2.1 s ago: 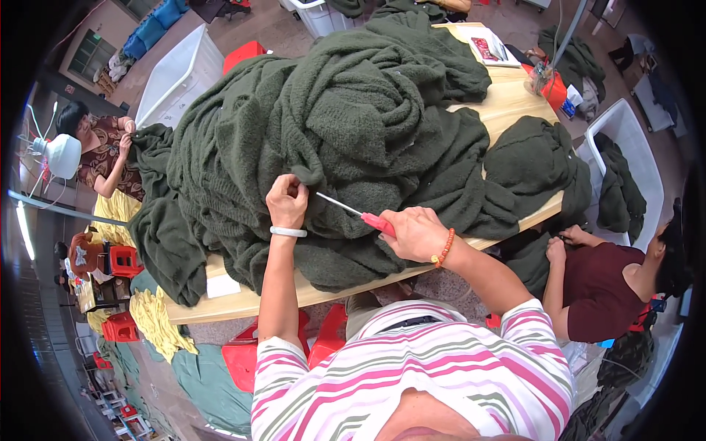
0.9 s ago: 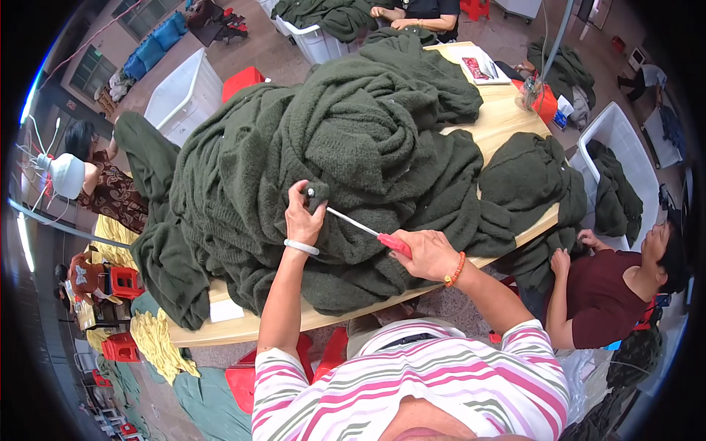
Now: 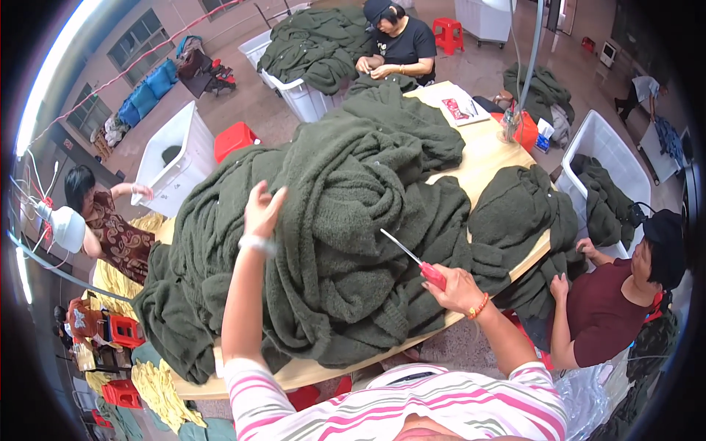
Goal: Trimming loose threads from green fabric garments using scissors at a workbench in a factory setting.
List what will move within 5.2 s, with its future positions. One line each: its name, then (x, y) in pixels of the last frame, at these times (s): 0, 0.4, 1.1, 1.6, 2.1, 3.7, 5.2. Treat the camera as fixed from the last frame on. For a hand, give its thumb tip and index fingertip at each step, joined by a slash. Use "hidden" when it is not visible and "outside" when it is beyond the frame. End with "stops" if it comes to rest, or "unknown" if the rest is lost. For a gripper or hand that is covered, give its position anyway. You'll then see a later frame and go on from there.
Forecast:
red-handled tool with metal shaft: (425, 268) (462, 278) (456, 274) (452, 313) (379, 318) (403, 295) (419, 283)
green knit cardigan: (309, 182) (356, 168) (351, 222) (350, 235) (344, 236) (358, 222) (361, 221)
left hand: (283, 193)/(263, 184) (345, 203)/(356, 193) (323, 262)/(303, 240) (322, 288)/(323, 279) (320, 290)/(319, 284) (349, 271)/(349, 266) (326, 260)/(341, 260)
right hand: (427, 284)/(430, 274) (458, 292)/(462, 283) (457, 290)/(463, 283) (457, 328)/(455, 312) (397, 332)/(400, 322) (415, 319)/(417, 307) (428, 301)/(430, 289)

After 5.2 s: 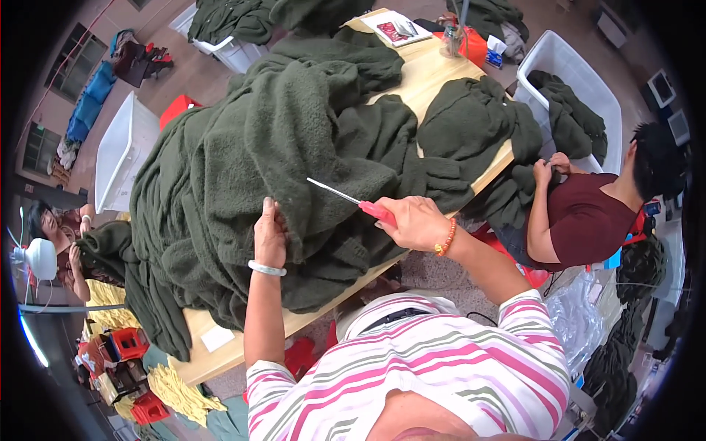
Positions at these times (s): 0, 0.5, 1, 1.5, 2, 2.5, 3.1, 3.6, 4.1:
red-handled tool with metal shaft: (366, 206) (348, 233) (345, 237) (356, 267) (350, 226) (334, 212) (353, 240) (362, 236) (350, 219)
green knit cardigan: (296, 154) (287, 166) (286, 164) (283, 179) (283, 167) (289, 160) (297, 165) (290, 168) (287, 169)
left hand: (268, 202)/(284, 199) (281, 212)/(284, 213) (274, 214)/(278, 207) (285, 233)/(286, 226) (269, 191)/(263, 184) (276, 187)/(273, 186) (282, 214)/(281, 205) (289, 231)/(287, 220) (260, 188)/(256, 185)
right hand: (379, 224)/(380, 211) (370, 245)/(374, 235) (369, 254)/(370, 242) (381, 275)/(382, 264) (366, 243)/(367, 230) (355, 227)/(360, 215) (375, 250)/(374, 240) (379, 252)/(376, 241) (367, 233)/(366, 221)

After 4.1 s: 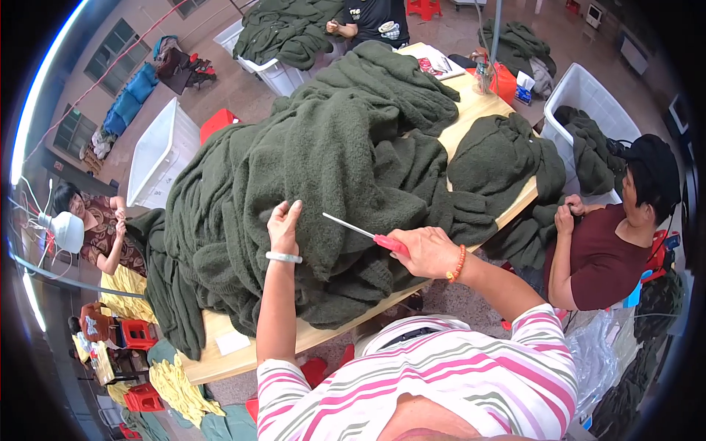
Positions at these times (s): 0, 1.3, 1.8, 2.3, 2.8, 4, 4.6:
red-handled tool with metal shaft: (381, 239) hidden hidden hidden hidden (495, 243) (430, 219)
green knit cardigan: (325, 187) (335, 225) (369, 258) (558, 118) (512, 154) stops
green knit cardigan: (395, 83) (395, 83) (395, 83) (395, 83) (395, 83) (324, 76) (263, 140)
left hand: (298, 202)/(295, 199) (407, 347)/(415, 331) (393, 354)/(399, 333) (417, 304)/(427, 288) (424, 154)/(432, 116) (257, 61)/(248, 45) (259, 279)/(260, 254)
right hand: (395, 254)/(395, 242) (395, 278)/(377, 268) (432, 260)/(415, 239) (578, 128)/(581, 107) (491, 219)/(496, 224) (482, 248)/(483, 240) (420, 229)/(419, 218)

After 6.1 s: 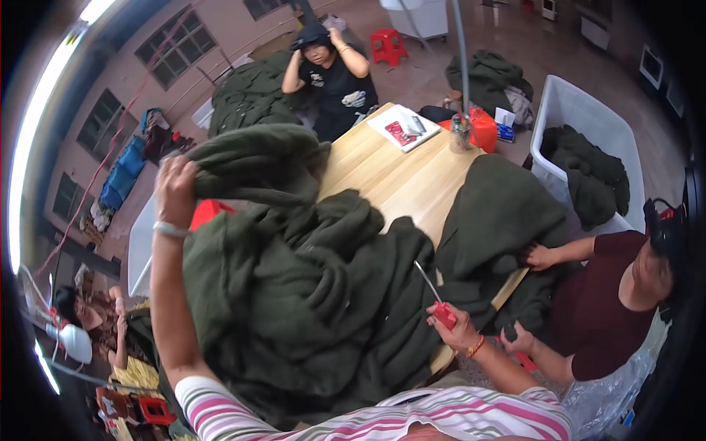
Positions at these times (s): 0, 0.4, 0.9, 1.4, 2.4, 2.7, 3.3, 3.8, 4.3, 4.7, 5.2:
red-handled tool with metal shaft: (441, 309) (386, 355) (381, 370) (373, 394) (489, 409) (490, 404) (495, 407) (497, 399) (485, 405) (462, 404) (425, 404)
green knit cardigan: (259, 165) (214, 288) (218, 308) (230, 271) (234, 289) stops
left hand: (191, 180)/(194, 171) (205, 398)/(197, 387) (237, 393)/(222, 386) (237, 364)/(228, 354) (479, 352)/(482, 346) (475, 351)/(478, 349) (465, 357)/(468, 350) (478, 344)/(479, 341) (435, 366)/(438, 361) (377, 378)/(380, 374) (315, 402)/(321, 394)
right hand: (434, 320)/(432, 310) (382, 366)/(377, 355) (380, 381)/(379, 368) (383, 402)/(387, 394) (486, 423)/(492, 420) (490, 420)/(495, 418) (494, 421)/(500, 413) (494, 417)/(500, 413) (486, 415)/(490, 404) (464, 414)/(469, 404) (430, 415)/(431, 404)

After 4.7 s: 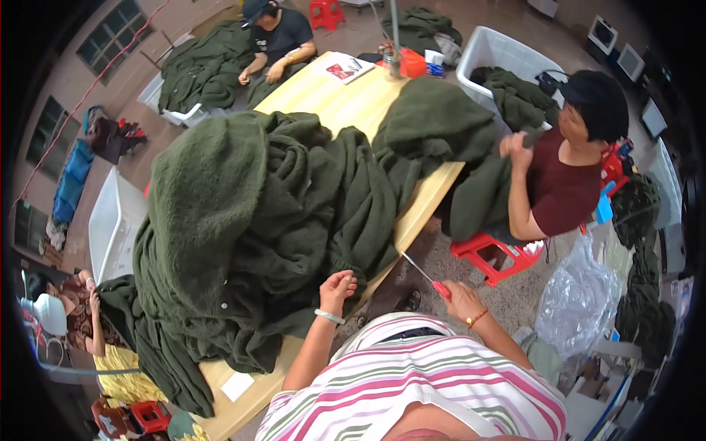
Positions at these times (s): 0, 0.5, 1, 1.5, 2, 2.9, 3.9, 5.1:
red-handled tool with metal shaft: (437, 286) (400, 288) (360, 269) (287, 199) (243, 163) (228, 207) (223, 253) (226, 286)
green knit cardigan: (210, 193) (210, 193) (203, 213) (198, 209) (181, 222) (191, 193) (194, 188) (194, 194)
left hand: (346, 276)/(349, 273) (293, 306)/(297, 298) (242, 317)/(247, 304) (214, 333)/(213, 322) (163, 366)/(157, 347) (165, 258)/(169, 247) (182, 255)/(185, 252) (177, 291)/(183, 278)
right hand: (443, 295)/(443, 285) (410, 300)/(406, 288) (363, 279)/(357, 272) (298, 217)/(278, 192) (249, 186)/(236, 176) (241, 224)/(224, 202) (240, 262)/(234, 243) (241, 292)/(241, 278)

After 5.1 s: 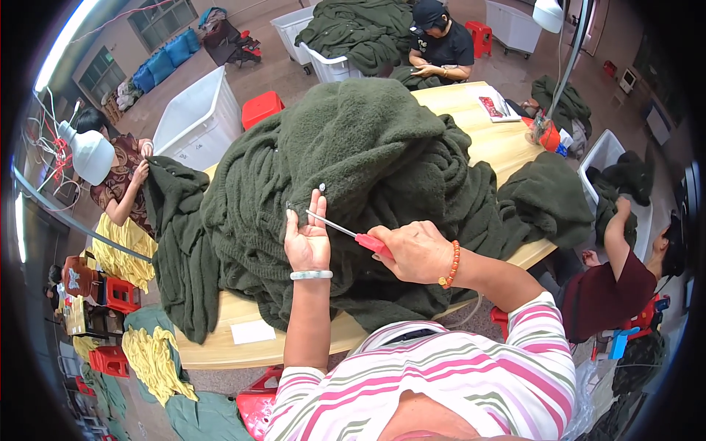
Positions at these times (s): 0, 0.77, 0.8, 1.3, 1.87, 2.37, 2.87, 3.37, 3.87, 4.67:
red-handled tool with metal shaft: (363, 239) (356, 234) (357, 231) (372, 229) (410, 247) (422, 255) (430, 248) (426, 276) (399, 309) (416, 322)
green knit cardigan: (353, 132) (355, 131) (356, 132) (358, 134) (354, 144) (376, 135) (410, 129) (393, 139) (369, 152) (374, 162)
left hand: (284, 210)/(296, 201) (283, 209)/(294, 200) (282, 209)/(293, 200) (273, 222)/(297, 203) (317, 242)/(319, 234) (357, 219)/(356, 217) (342, 246)/(362, 228) (317, 228)/(327, 216) (339, 246)/(342, 242) (366, 263)/(371, 255)
right hand: (378, 254)/(383, 240) (375, 251)/(379, 236) (375, 250)/(379, 235) (387, 247)/(384, 229) (422, 266)/(413, 245) (432, 272)/(435, 256) (435, 275)/(441, 260) (427, 298)/(435, 283) (408, 332)/(419, 318) (424, 337)/(428, 321)

